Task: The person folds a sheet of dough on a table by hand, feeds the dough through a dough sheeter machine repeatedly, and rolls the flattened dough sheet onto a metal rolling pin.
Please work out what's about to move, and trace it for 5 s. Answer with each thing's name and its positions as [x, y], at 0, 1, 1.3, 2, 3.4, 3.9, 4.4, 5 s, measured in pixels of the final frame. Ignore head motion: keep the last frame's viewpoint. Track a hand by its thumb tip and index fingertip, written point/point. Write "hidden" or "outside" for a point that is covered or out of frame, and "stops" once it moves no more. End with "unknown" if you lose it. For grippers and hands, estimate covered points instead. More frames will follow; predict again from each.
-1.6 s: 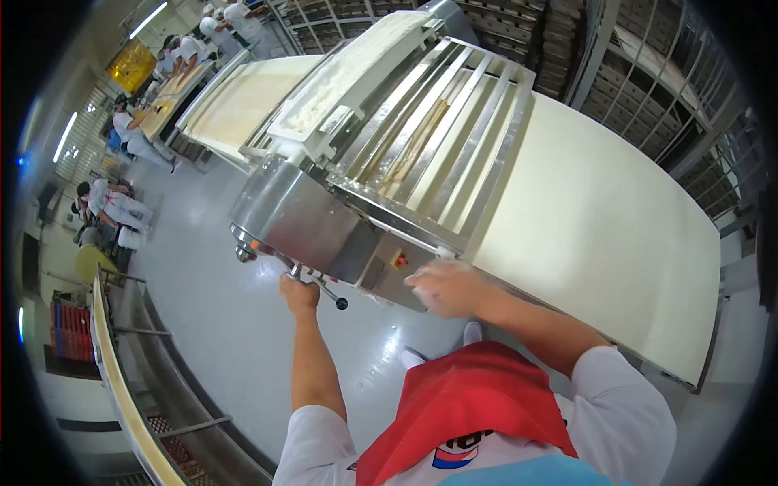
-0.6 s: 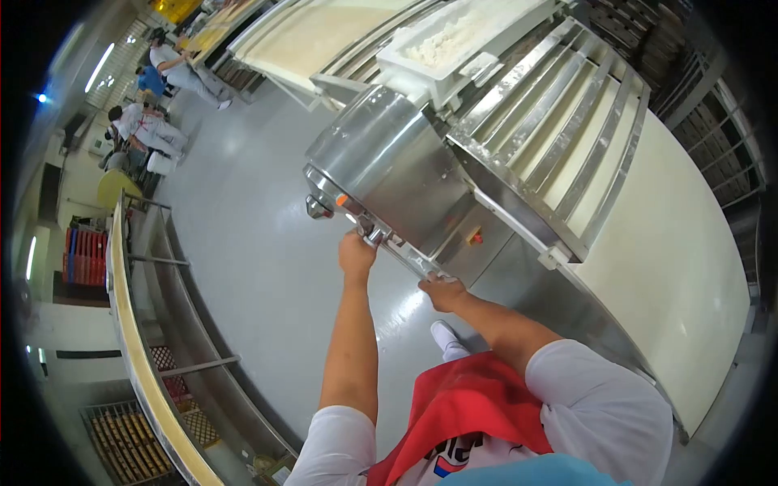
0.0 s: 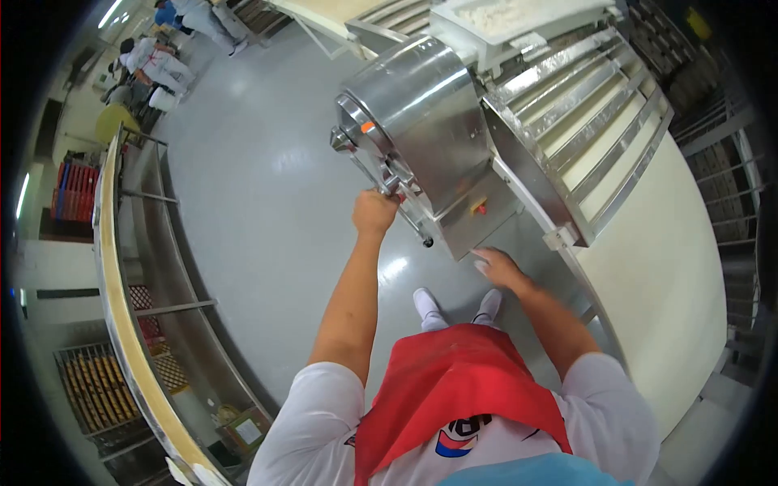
sheet of dough: [338, 10] [338, 10] [338, 10] [591, 154] [656, 248] [657, 264] [649, 250] [661, 268]
chrome thickness adjustment handle: [385, 192] [384, 191] [384, 192] [373, 190] [370, 195] [373, 194] [367, 194] [359, 194]
left hand: [398, 196]/[385, 198] [396, 199]/[383, 199] [395, 198]/[383, 198] [390, 195]/[380, 196] [386, 196]/[385, 198] [392, 195]/[386, 203] [385, 197]/[378, 198] [374, 193]/[370, 198]
right hand: [477, 265]/[473, 251] [591, 306]/[590, 297] [626, 273]/[624, 267] [622, 184]/[627, 161] [670, 255]/[681, 239] [675, 268]/[688, 255] [673, 264]/[688, 257] [675, 260]/[692, 253]

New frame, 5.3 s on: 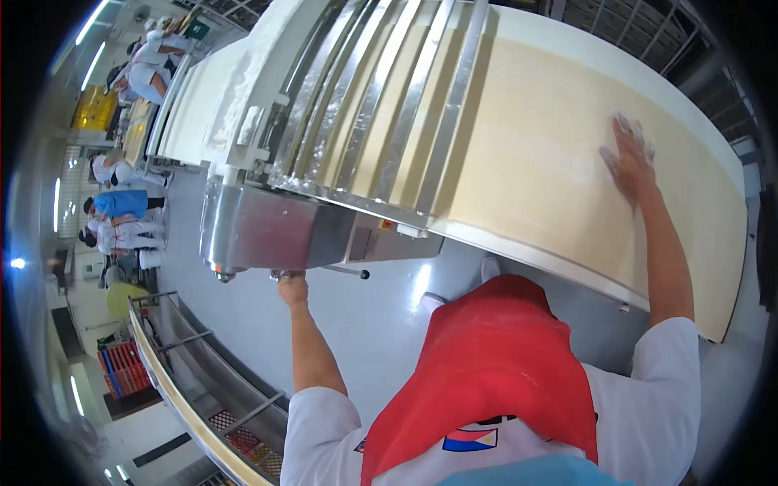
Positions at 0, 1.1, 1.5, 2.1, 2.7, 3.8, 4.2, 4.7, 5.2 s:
sheet of dough: [553, 158] [571, 167] [571, 167] [571, 167] [571, 167] [591, 178] [577, 169] [584, 170] [592, 169]
control lever with black knobs: [344, 271] [344, 271] [336, 268] [339, 268] [317, 277] [325, 278] stops
left hand: [300, 268]/[300, 274] [301, 269]/[299, 277] [292, 268]/[291, 273] [301, 266]/[294, 267] [309, 275]/[308, 276] [477, 225]/[479, 230] [496, 194]/[491, 191] [517, 199]/[513, 198] [551, 206]/[550, 207]
right hand: [605, 150]/[617, 120] [513, 251]/[514, 244] [350, 288]/[356, 272] [354, 283]/[359, 283] [318, 292]/[330, 292] [652, 106]/[660, 103] [620, 72]/[629, 75] [640, 88]/[647, 86] [647, 99]/[654, 95]

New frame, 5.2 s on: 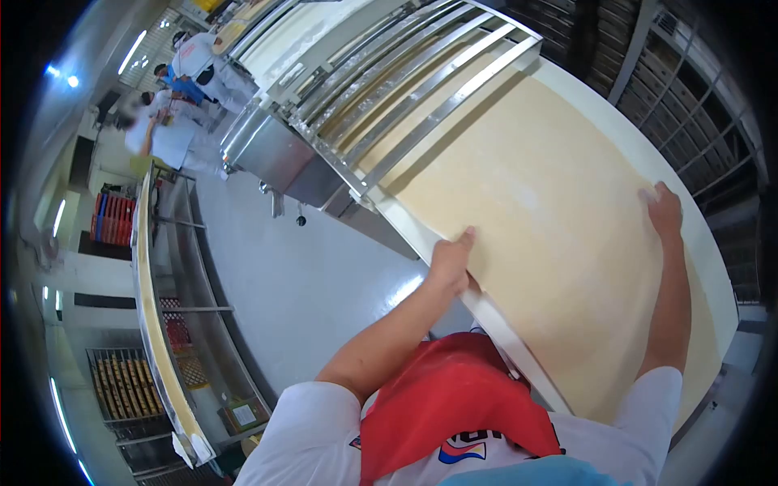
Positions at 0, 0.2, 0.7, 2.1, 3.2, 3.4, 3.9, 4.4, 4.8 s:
sheet of dough: [553, 231] [558, 235] [552, 223] [537, 224] [522, 185] [506, 176] [474, 144] [278, 52] [278, 52]
left hand: [473, 229]/[479, 234] [476, 235]/[484, 239] [482, 240]/[488, 244] [473, 244]/[479, 248] [482, 219]/[489, 222] [471, 215]/[476, 216] [439, 187]/[437, 184] [345, 269]/[343, 264] [263, 311]/[263, 309]
right hand: [647, 192]/[658, 193] [655, 203]/[665, 207] [663, 211]/[671, 213] [637, 181]/[646, 181] [598, 134]/[599, 122] [578, 134]/[580, 122] [553, 112]/[557, 88] [562, 157]/[566, 140] [343, 258]/[346, 250]

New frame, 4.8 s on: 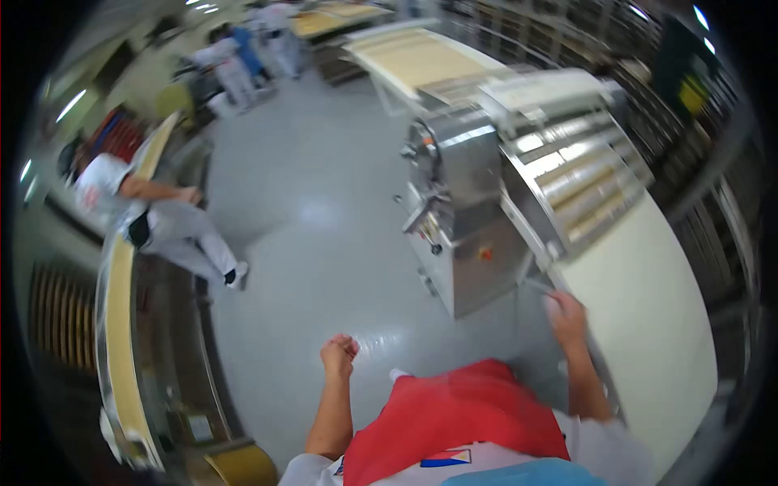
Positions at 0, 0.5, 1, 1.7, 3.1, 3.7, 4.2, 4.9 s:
left hand: [347, 338]/[345, 335] [305, 237]/[308, 237] [246, 303]/[249, 309] [342, 76]/[346, 80] [382, 53]/[385, 56] [387, 55]/[389, 60] stops
right hand: [553, 304]/[552, 297] [362, 262]/[362, 257] [382, 201]/[384, 207] [404, 194]/[404, 196] [426, 87]/[428, 88] [420, 83]/[420, 82] [428, 82]/[428, 83] [429, 87]/[432, 87]

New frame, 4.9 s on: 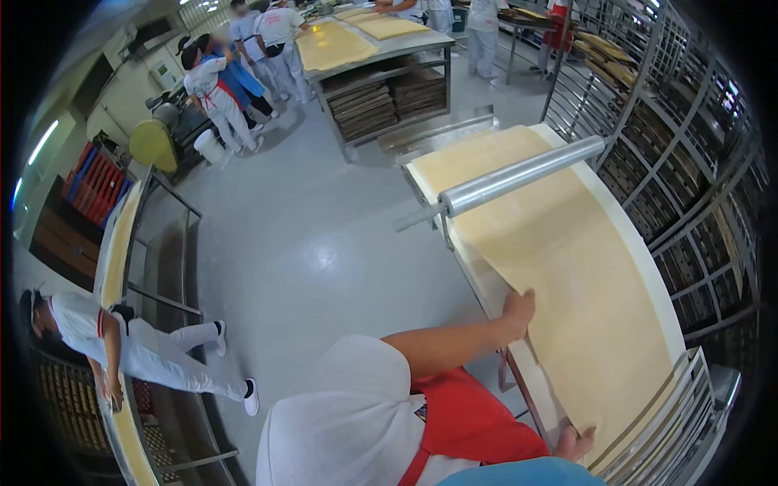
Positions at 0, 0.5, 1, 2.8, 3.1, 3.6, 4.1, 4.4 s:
sheet of dough: [577, 286] [581, 283] [585, 298] [610, 381] [621, 397] [624, 410] [620, 440] hidden
left hand: [531, 292]/[529, 293] [532, 293]/[532, 295] [527, 289]/[529, 294] [577, 361]/[578, 361] [595, 379]/[598, 372] [608, 417]/[613, 409] [610, 446]/[613, 441] [614, 429]/[620, 419]
right hand: [591, 426]/[593, 416] [584, 437]/[596, 428] [584, 435]/[593, 426] [578, 454]/[579, 448] [562, 477]/[567, 468] outside outside outside

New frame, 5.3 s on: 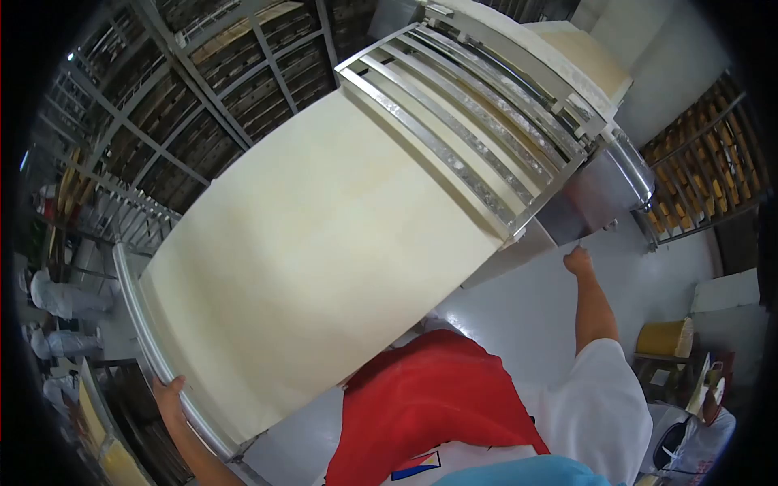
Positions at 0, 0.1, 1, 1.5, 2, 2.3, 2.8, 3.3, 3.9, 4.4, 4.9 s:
sheet of dough: [590, 58] [590, 58] [590, 58] [590, 58] [590, 58] [590, 58] [590, 58] [590, 58] [590, 58] [590, 58] [289, 276]
metal rolling pin: [154, 358] [140, 354] [180, 333] [190, 364] [186, 369] [186, 364] [185, 345] [181, 338] [187, 347] [188, 349] [185, 336]
control lever with black knobs: [580, 244] [578, 243] hidden hidden hidden hidden [563, 256] stops
left hand: [179, 379]/[165, 367] [167, 381]/[154, 366] [215, 367]/[186, 366] [213, 371]/[185, 373] [211, 375]/[181, 377] [210, 373]/[182, 379] [201, 355]/[182, 361] [191, 350]/[185, 351] [189, 357]/[180, 355] [191, 363]/[185, 357] [181, 355]/[178, 365]
right hand: [570, 258]/[578, 250] [568, 257]/[573, 253] [496, 257]/[501, 252] [439, 260]/[442, 254] [407, 270]/[409, 268] [418, 270]/[420, 271] [510, 293]/[512, 299] [494, 296]/[495, 303] [491, 291]/[491, 291] [495, 302]/[494, 303] [491, 283]/[490, 279]

